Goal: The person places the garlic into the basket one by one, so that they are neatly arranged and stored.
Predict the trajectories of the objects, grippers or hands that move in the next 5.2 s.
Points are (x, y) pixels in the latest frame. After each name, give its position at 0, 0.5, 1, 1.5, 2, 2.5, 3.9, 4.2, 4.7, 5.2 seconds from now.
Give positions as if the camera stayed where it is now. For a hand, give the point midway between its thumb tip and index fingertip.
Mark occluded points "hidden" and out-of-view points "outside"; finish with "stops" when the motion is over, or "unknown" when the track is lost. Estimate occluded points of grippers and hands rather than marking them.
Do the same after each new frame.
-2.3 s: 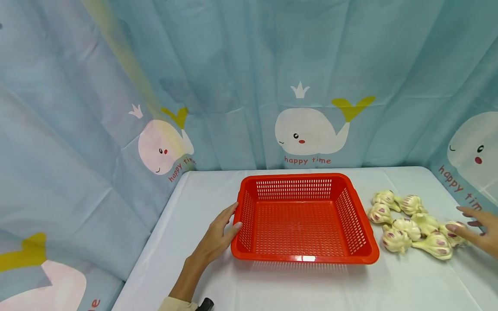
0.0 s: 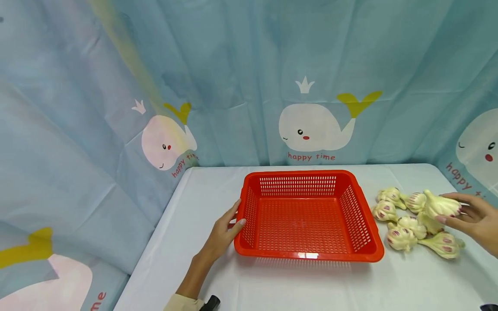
garlic bulb: (441, 206) (412, 196) (387, 188) (359, 183) (341, 179) (325, 177) (297, 175) (291, 176) (284, 185) (279, 189)
right hand: (438, 207) (410, 198) (389, 189) (361, 185) (342, 181) (325, 177) (294, 176) (289, 177) (281, 186) (277, 190)

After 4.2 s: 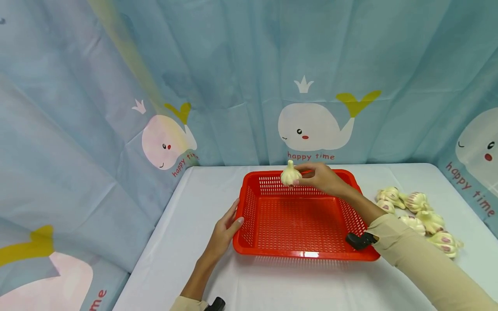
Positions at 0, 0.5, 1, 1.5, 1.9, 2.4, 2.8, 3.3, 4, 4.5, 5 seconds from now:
garlic bulb: (290, 175) (283, 184) (278, 188) (272, 194) (270, 199) stops
right hand: (288, 176) (280, 185) (276, 190) (270, 195) (267, 201) (264, 203) (265, 201) (267, 196) (278, 187) (298, 186) (323, 192)

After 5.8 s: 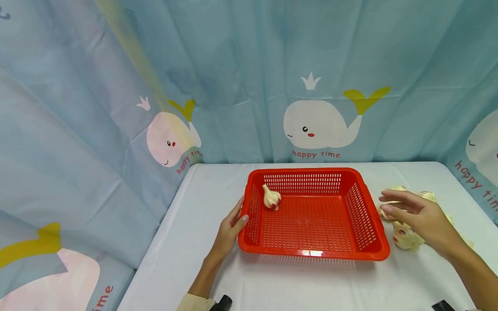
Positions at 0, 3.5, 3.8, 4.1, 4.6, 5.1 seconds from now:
garlic bulb: hidden (460, 241) (450, 233) (440, 225) (420, 210) (400, 190)
right hand: (381, 202) (458, 228) unknown

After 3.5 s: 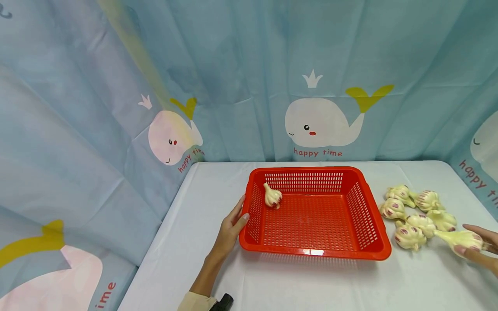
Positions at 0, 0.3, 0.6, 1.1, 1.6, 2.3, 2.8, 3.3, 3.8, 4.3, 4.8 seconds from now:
garlic bulb: (463, 241) (453, 233) (442, 225) (422, 210) (402, 190) (371, 173) (349, 166) (335, 165) (317, 171) (308, 176) (304, 179)

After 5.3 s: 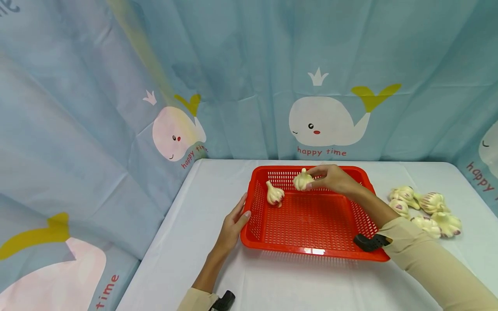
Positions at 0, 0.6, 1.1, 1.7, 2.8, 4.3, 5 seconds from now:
garlic bulb: (303, 181) (299, 186) (296, 191) (293, 194) (295, 201) stops
right hand: (301, 180) (297, 186) (293, 191) (291, 194) (293, 194) (294, 194) (304, 181)

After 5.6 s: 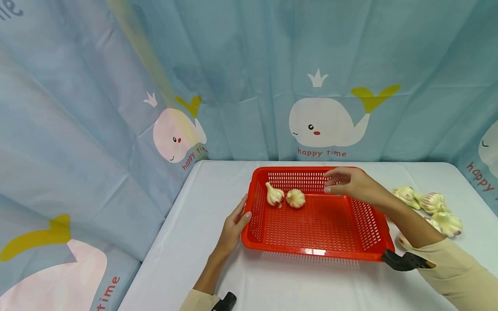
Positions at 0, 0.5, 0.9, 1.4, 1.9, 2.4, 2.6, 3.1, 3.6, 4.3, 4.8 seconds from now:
right hand: (320, 184) (341, 191) (362, 195) (381, 204) (396, 213) (413, 221) (417, 221) (420, 225) (420, 227) (418, 232) (407, 230)

